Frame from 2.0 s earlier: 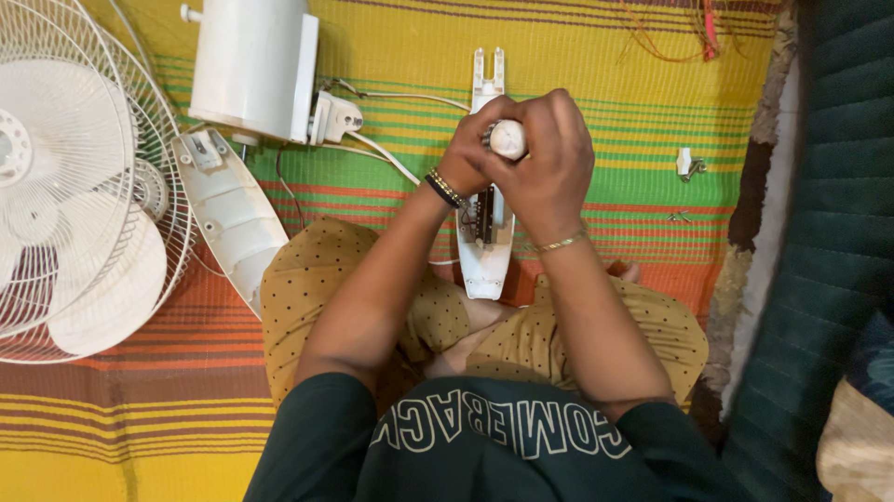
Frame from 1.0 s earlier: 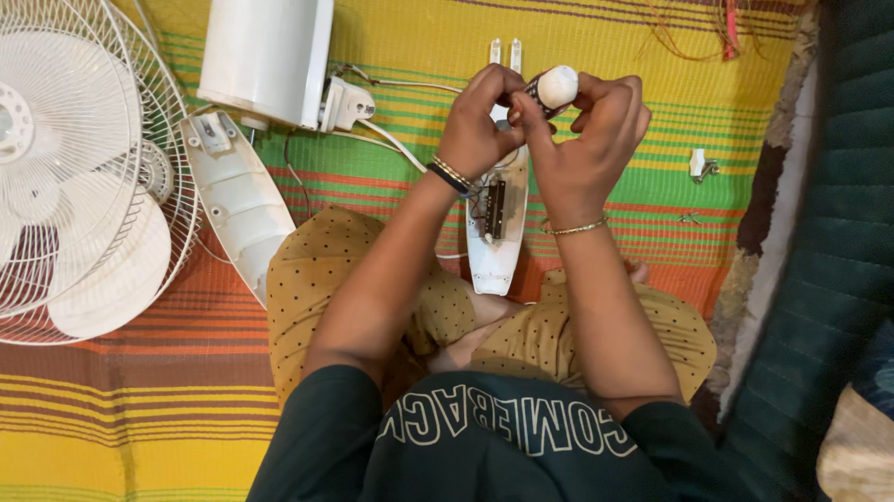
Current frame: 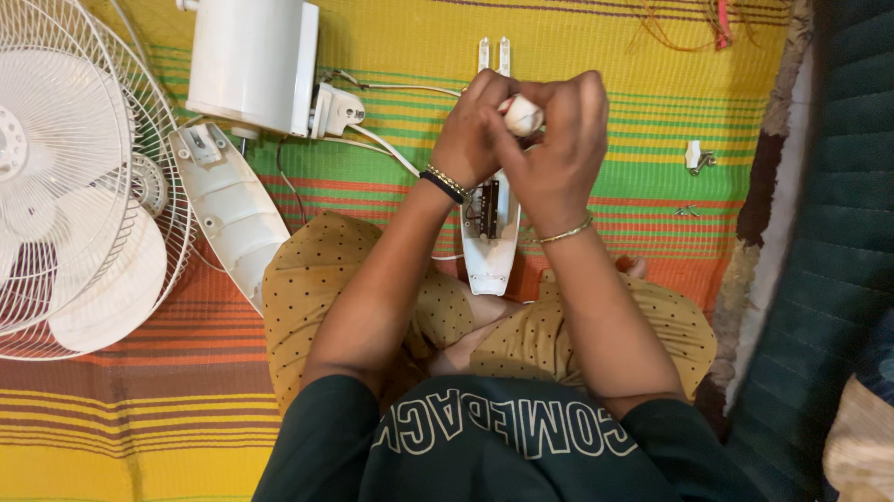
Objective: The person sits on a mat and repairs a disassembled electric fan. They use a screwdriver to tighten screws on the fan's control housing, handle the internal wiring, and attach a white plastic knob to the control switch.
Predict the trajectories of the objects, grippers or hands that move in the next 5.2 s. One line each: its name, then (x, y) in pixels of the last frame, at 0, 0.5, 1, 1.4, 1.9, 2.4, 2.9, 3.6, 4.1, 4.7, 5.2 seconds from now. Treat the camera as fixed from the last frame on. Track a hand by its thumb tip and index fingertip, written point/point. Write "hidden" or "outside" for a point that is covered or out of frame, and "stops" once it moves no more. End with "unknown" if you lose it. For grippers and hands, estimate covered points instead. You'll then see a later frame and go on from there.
screwdriver with stars-and-stripes handle: (518, 119) (534, 118) (567, 107) (616, 87) hidden hidden (706, 79) (600, 54) (645, 62) stops
white fan control housing with switch and wires: (490, 192) (490, 192) (490, 192) (490, 192) (490, 192) (490, 192) (490, 192) (509, 151) (503, 83) (575, 58) (554, 68)
left hand: (532, 134)/(519, 96) (531, 146)/(530, 76) (532, 119)/(524, 73) (522, 131)/(513, 78) (523, 158)/(492, 16) (541, 148)/(520, 23) (489, 137)/(469, 72) (484, 121)/(473, 111) (470, 59)/(458, 53) (484, 121)/(480, 131) (485, 165)/(477, 173)
right hand: (485, 111)/(531, 89) (520, 144)/(506, 87) (481, 116)/(542, 84) (530, 135)/(542, 64) (539, 123)/(521, 79) (497, 123)/(550, 97) (704, 72)/(741, 54) (585, 75)/(601, 64) (511, 122)/(515, 78) (573, 71)/(579, 68) (558, 87)/(553, 64)

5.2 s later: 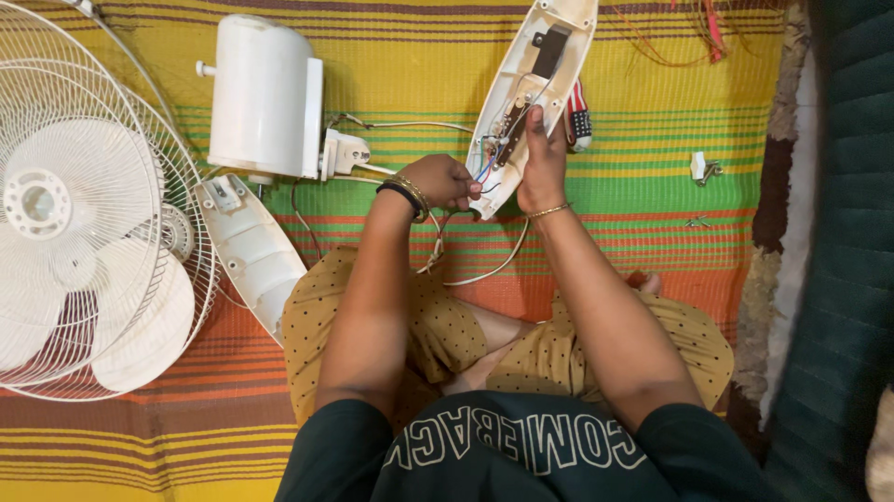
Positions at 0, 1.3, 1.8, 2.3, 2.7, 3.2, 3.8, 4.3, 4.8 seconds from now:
white fan control housing with switch and wires: (534, 95) (532, 95) (549, 91) (549, 93) (548, 95) (523, 102) (526, 109) (495, 114) (498, 114)
left hand: (478, 189)/(471, 196) (486, 183)/(476, 189) (469, 172)/(476, 160) (463, 175)/(463, 160) (458, 181)/(462, 161) (457, 183)/(460, 174) (466, 182)/(462, 186) (476, 195)/(459, 191) (471, 197)/(455, 185)
right hand: (538, 113)/(534, 91) (548, 103)/(536, 86) (563, 100)/(537, 90) (566, 101)/(536, 92) (565, 103)/(532, 95) (548, 105)/(517, 98) (550, 110)/(523, 104) (502, 119)/(499, 125) (505, 130)/(510, 138)

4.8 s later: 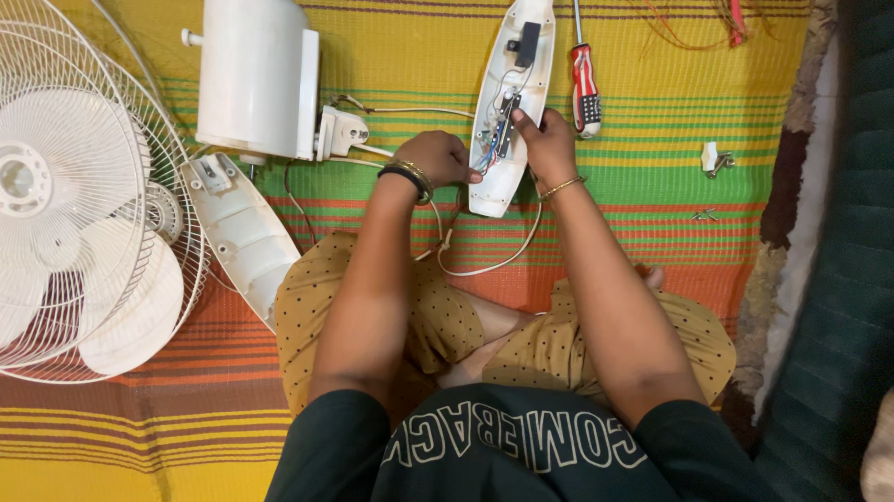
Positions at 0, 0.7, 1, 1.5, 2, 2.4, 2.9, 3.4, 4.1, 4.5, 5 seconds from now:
white fan control housing with switch and wires: (511, 95) (519, 92) (517, 94) (495, 105) (539, 67) (559, 62) (568, 45) (566, 45) (552, 76) (549, 76) (544, 120)
left hand: (477, 182)/(461, 168) (451, 184)/(446, 167) (458, 150)/(443, 143) (450, 97)/(439, 93) (462, 116)/(448, 118) (466, 148)/(464, 155) (474, 158)/(459, 138) (471, 166)/(459, 151) (445, 141)/(446, 135) (438, 141)/(439, 143) (427, 160)/(430, 157)
right hand: (516, 112)/(520, 121) (521, 111)/(520, 112) (519, 115)/(525, 114) (502, 128)/(505, 128) (543, 88)/(572, 70) (543, 95)/(575, 71) (553, 92)/(601, 62) (539, 85)/(554, 61) (531, 91)/(536, 77) (529, 97)/(536, 88) (517, 135)/(510, 142)

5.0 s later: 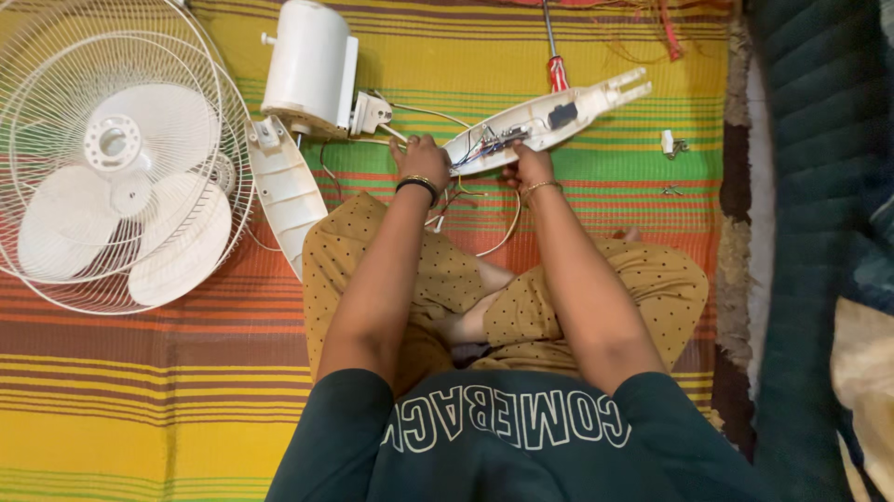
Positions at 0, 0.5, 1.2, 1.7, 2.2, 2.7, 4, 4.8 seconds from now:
white fan control housing with switch and wires: (534, 125) (544, 149) (542, 138) (509, 101) (516, 98) (487, 118) (507, 107) (504, 119)
left hand: (441, 161)/(443, 161) (432, 135)/(440, 125) (456, 185)/(433, 166) (444, 143)/(445, 154) (429, 122)/(431, 128) (453, 124)/(449, 116) (421, 101)/(424, 95) (438, 99)/(424, 89)
right hand: (513, 139)/(508, 147) (526, 147)/(510, 166) (527, 144)/(520, 144) (514, 119)/(540, 101) (533, 107)/(555, 65) (506, 115)/(516, 82) (524, 113)/(537, 94) (518, 130)/(535, 115)

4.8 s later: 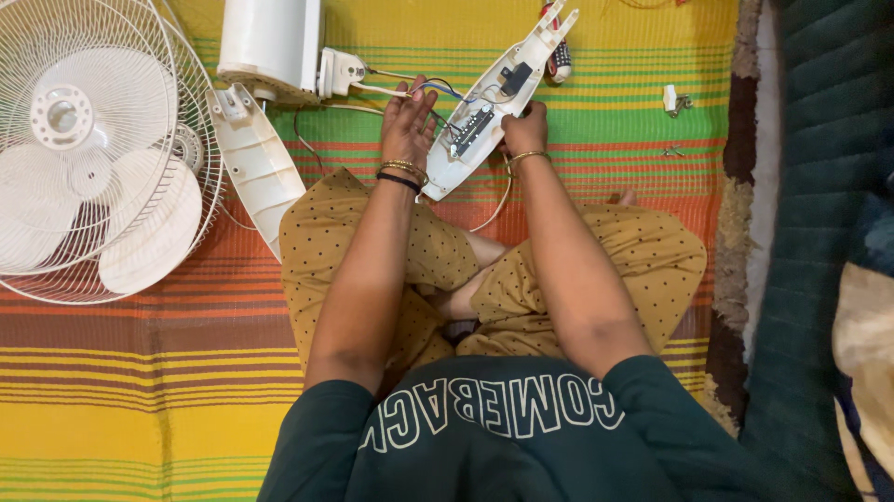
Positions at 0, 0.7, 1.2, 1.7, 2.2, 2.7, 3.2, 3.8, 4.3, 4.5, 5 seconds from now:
screwdriver with stars-and-stripes handle: (559, 53) (559, 53) (559, 53) (559, 53) (559, 53) (559, 53) (559, 53) (559, 53) (559, 53) (559, 53) (557, 35)
white fan control housing with switch and wires: (490, 107) (504, 120) (496, 114) (477, 115) (472, 129) (473, 133) (456, 140) (448, 143) (495, 86) (504, 88) (536, 90)
white cylindrical fan motor housing: (271, 32) (271, 32) (271, 32) (271, 32) (271, 32) (271, 32) (284, 46) (281, 40) (288, 40) (328, 28) (328, 28)
left hand: (418, 90)/(405, 78) (437, 133)/(436, 122) (440, 137)/(435, 127) (449, 135)/(454, 141) (436, 132)/(435, 134) (373, 92)/(385, 99) (308, 90)/(349, 73) (315, 71)/(350, 72) (353, 63)/(363, 69) (408, 71)/(408, 79) (482, 151)/(471, 139)
right hand: (505, 119)/(522, 102) (597, 59)/(601, 46) (504, 128)/(513, 114) (522, 121)/(496, 91) (522, 132)/(490, 104) (523, 138)/(489, 110) (514, 156)/(480, 125) (505, 157)/(472, 125) (518, 133)/(527, 80) (507, 134)/(537, 87) (547, 80)/(584, 54)

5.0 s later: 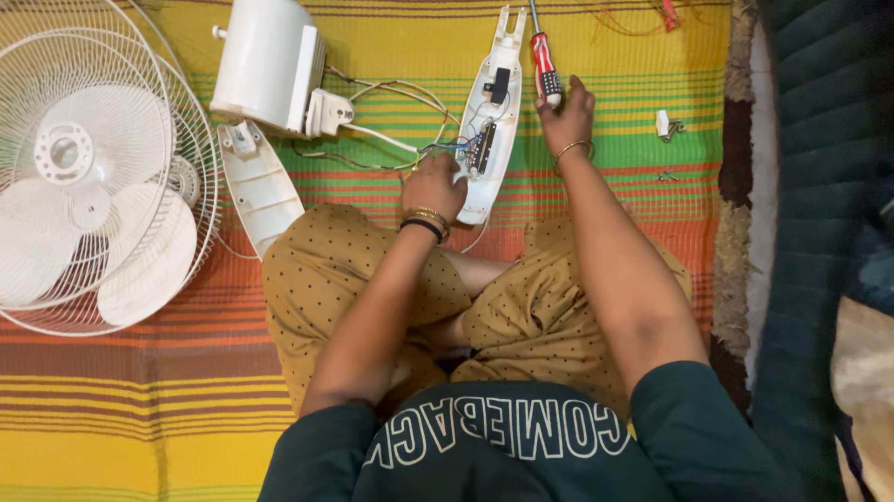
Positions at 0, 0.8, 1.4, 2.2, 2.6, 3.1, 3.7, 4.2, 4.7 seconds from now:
screwdriver with stars-and-stripes handle: (543, 59) (707, 31) (691, 197) (724, 253) (646, 175) (606, 129) (610, 119) stops
white fan control housing with switch and wires: (490, 120) (490, 120) (490, 120) (490, 120) (490, 120) (517, 126) (516, 125) (517, 127) (523, 132)
left hand: (465, 178)/(454, 165) (451, 231)/(450, 171) (500, 223)/(485, 206) (501, 217)/(481, 197) (496, 194)/(478, 184) (506, 203)/(475, 200) (501, 201)/(476, 196) stops
right hand: (537, 100)/(576, 73) (655, 79)/(649, 64) (703, 176)/(673, 166) (756, 188)/(751, 182) (639, 140)/(660, 134) (593, 131)/(617, 125) (584, 120)/(612, 116) (581, 124)/(603, 121) (572, 114)/(603, 111)

